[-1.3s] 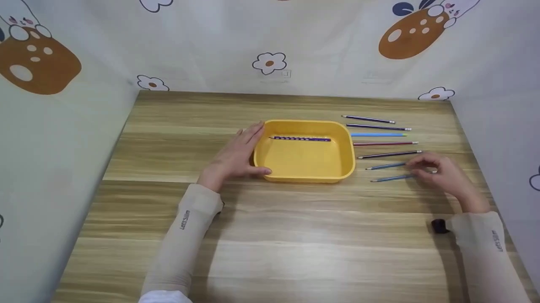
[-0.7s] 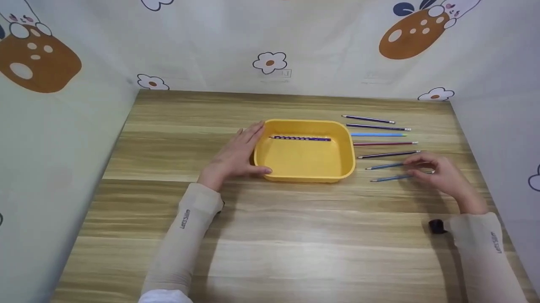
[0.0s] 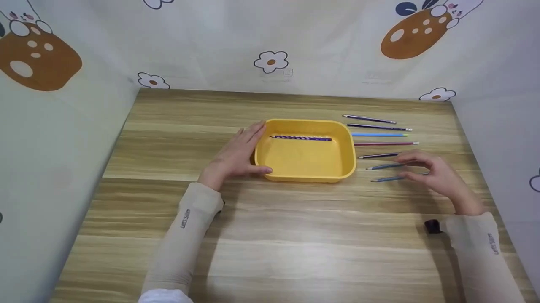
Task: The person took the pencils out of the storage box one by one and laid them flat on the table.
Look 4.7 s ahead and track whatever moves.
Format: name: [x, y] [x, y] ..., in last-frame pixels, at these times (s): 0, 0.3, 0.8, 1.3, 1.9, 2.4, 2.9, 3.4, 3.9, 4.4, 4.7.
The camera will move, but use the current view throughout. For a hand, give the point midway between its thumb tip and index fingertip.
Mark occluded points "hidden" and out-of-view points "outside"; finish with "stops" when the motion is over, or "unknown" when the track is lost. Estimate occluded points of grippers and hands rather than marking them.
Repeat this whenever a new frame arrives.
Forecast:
right hand: [396, 171] [392, 171] [384, 170] [374, 167] [355, 160] [333, 153] [319, 148] [311, 147] [310, 147] [314, 151] [313, 152]

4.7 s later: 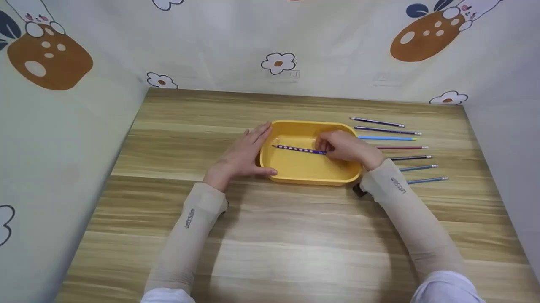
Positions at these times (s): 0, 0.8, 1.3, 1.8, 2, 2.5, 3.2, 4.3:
purple pencil with notched pattern: [304, 150] [301, 151] [301, 151] [307, 151] [311, 150] [326, 144] [358, 124] [369, 110]
right hand: [319, 154] [317, 154] [320, 154] [326, 153] [329, 153] [344, 149] [376, 132] [385, 116]

